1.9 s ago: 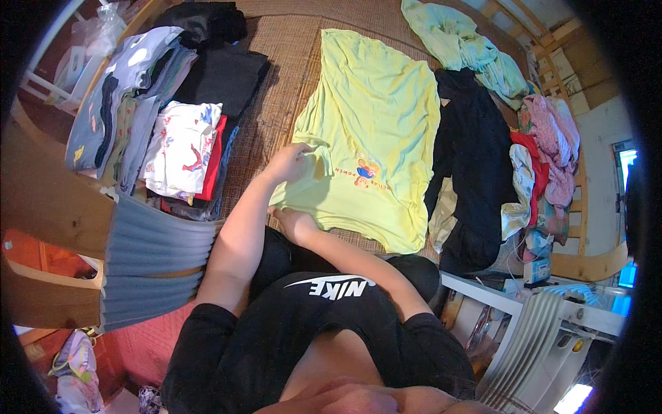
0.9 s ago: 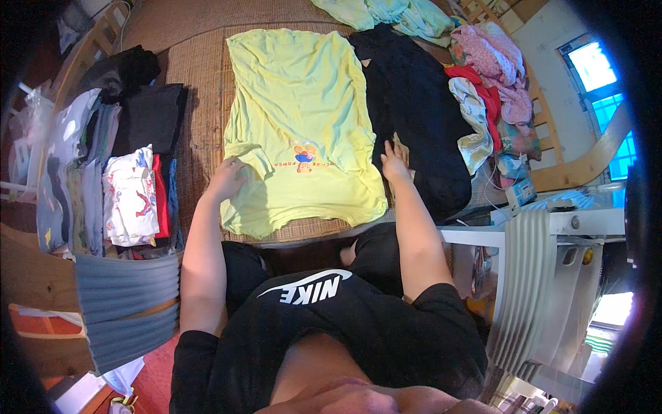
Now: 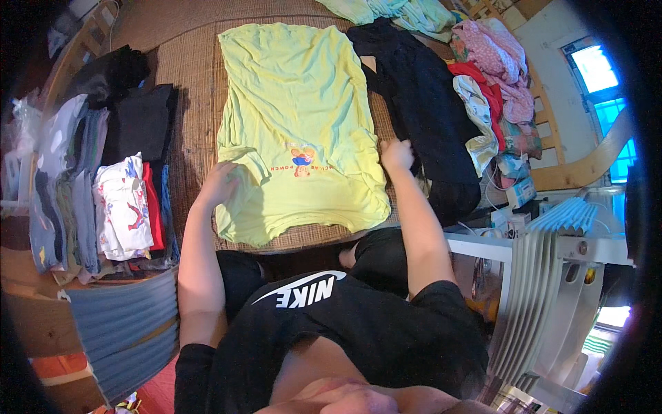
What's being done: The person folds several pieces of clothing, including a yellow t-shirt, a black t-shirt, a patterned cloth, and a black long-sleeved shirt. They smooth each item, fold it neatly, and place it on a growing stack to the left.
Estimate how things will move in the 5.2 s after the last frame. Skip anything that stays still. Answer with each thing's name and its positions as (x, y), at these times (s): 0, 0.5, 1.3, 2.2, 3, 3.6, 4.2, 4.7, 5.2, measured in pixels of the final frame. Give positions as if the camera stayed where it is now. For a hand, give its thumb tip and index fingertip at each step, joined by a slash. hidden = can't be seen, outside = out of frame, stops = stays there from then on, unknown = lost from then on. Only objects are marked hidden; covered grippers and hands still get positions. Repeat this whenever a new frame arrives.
yellow t-shirt: (298, 132) (301, 132) (300, 127) (290, 110) (291, 105) (289, 102) (290, 101) (286, 153) (293, 154)
left hand: (237, 180)/(235, 165) (239, 180)/(237, 163) (229, 213)/(229, 211) (209, 140)/(214, 141) (223, 112)/(215, 124) (235, 107)/(225, 114) (233, 149)/(217, 152) (227, 226)/(210, 223) (224, 118)/(205, 123)
right hand: (384, 144)/(394, 147) (383, 183)/(400, 169) (375, 195)/(373, 188) (370, 129)/(365, 133) (360, 108)/(366, 115) (348, 103)/(356, 105) (356, 142)/(365, 141) (367, 202)/(376, 191) (349, 113)/(360, 120)

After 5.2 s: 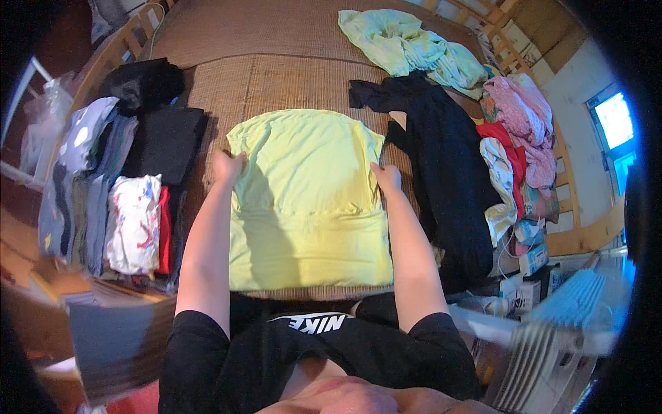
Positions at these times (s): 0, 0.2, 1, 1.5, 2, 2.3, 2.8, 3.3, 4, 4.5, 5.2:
yellow t-shirt: (308, 202) (311, 203) (300, 202) (300, 198) (303, 202) (298, 200) (299, 201) (297, 200) (299, 174) (300, 161) (301, 156)
left hand: (244, 155)/(225, 156) (237, 135)/(228, 134) (226, 127)/(221, 124) (270, 149)/(272, 137) (271, 135)/(266, 118) (233, 178)/(224, 163) (241, 251)/(229, 214) (223, 251)/(225, 248) (215, 168)/(213, 158) (228, 128)/(223, 137) (236, 165)/(224, 171)
right hand: (369, 166)/(379, 174) (382, 143)/(387, 149) (375, 137)/(378, 132) (339, 148)/(337, 134) (338, 132)/(342, 117) (370, 183)/(381, 170) (368, 250)/(370, 225) (383, 252)/(380, 245) (387, 163)/(382, 160) (375, 132)/(379, 136) (371, 179)/(385, 169)

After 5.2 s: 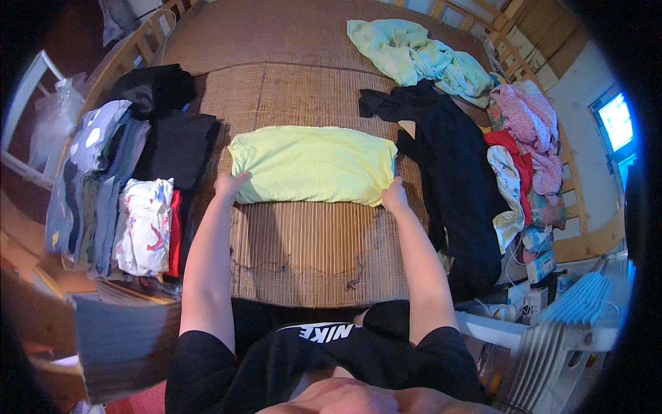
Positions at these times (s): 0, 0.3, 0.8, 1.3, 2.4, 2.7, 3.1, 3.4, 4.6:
yellow t-shirt: (313, 167) (307, 212) (304, 230) (316, 231) (352, 225) (350, 227) (348, 234) (351, 235) (346, 223)
left hand: (250, 174)/(238, 179) (238, 231)/(225, 229) (241, 237)/(233, 231) (259, 226)/(252, 208) (334, 274)/(339, 258) (313, 270)/(321, 261) (319, 276)/(324, 270) (321, 280)/(319, 274) (319, 192)/(313, 172)
right hand: (382, 190)/(395, 180) (383, 232)/(390, 217) (313, 215)/(317, 193) (320, 278)/(320, 251) (376, 228)/(389, 217) (387, 251)/(387, 247) (380, 274)/(386, 274) (397, 265)/(404, 265) (375, 195)/(376, 186)

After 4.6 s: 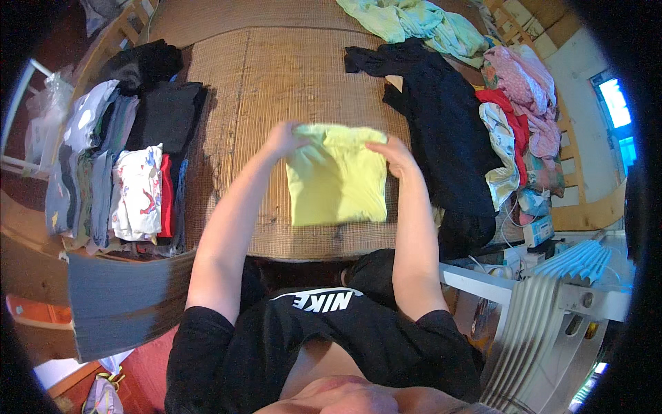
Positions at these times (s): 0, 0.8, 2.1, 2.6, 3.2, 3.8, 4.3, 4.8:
yellow t-shirt: (336, 174) (310, 187) (311, 186) (307, 184) (309, 185) (160, 66) (57, 204) (61, 194)
left hand: (308, 144)/(302, 126) (271, 214)/(272, 209) (313, 184)/(306, 159) (276, 206)/(263, 199) (294, 186)/(316, 186) (152, 60)/(156, 54) (60, 202)/(65, 201) (69, 164)/(67, 181)
right hand: (364, 145)/(366, 137) (359, 205)/(357, 201) (324, 204)/(337, 179) (333, 201)/(352, 191) (336, 191)/(333, 181) (345, 158)/(355, 141) (342, 160)/(351, 141) (327, 163)/(337, 143)

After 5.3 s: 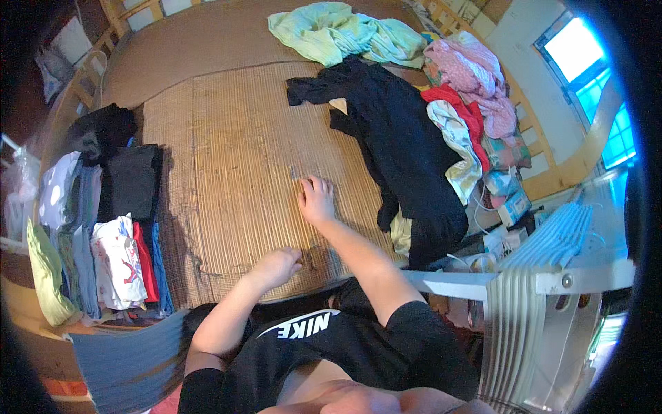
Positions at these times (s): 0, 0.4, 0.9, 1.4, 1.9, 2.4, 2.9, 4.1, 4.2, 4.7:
black Jurassic Park t-shirt: (403, 145) (401, 140) (363, 101) (341, 167) (277, 166) (284, 173) (256, 226) (273, 226) (251, 236) (261, 227)
left hand: (299, 268)/(294, 260) (298, 267)/(294, 256) (291, 224)/(291, 216) (274, 213)/(282, 215) (163, 212)/(170, 200) (279, 262)/(271, 256) (229, 214)/(237, 180) (206, 195)/(201, 185) (182, 209)/(176, 195) (204, 196)/(197, 194)
right hand: (302, 196)/(304, 180) (396, 156)/(400, 151) (374, 53)/(381, 48) (271, 255)/(266, 232) (363, 154)/(365, 152) (353, 146)/(369, 142) (271, 268)/(268, 256) (355, 178)/(352, 170) (353, 176)/(348, 164) (356, 167)/(360, 165)

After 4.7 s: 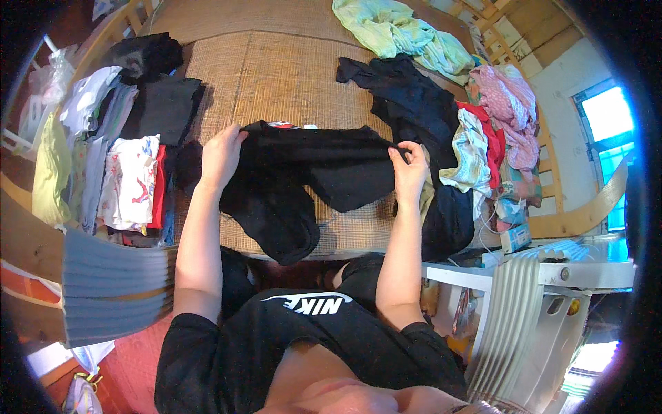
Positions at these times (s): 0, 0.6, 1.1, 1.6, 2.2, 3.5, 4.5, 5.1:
black Jurassic Park t-shirt: (300, 174) (292, 174) (289, 178) (282, 179) (285, 182) (309, 87) (297, 153) (292, 154)
left hand: (245, 134)/(239, 132) (255, 138)/(249, 141) (249, 157)/(238, 155) (210, 135)/(212, 131) (196, 139)/(200, 137) (187, 118)/(189, 108) (214, 194)/(208, 178) (230, 178)/(232, 171)
right hand: (393, 149)/(397, 148) (394, 144)/(391, 144) (388, 144)/(388, 144) (366, 195)/(368, 193) (398, 181)/(399, 178) (424, 140)/(422, 128) (266, 253)/(265, 235) (266, 252)/(265, 244)

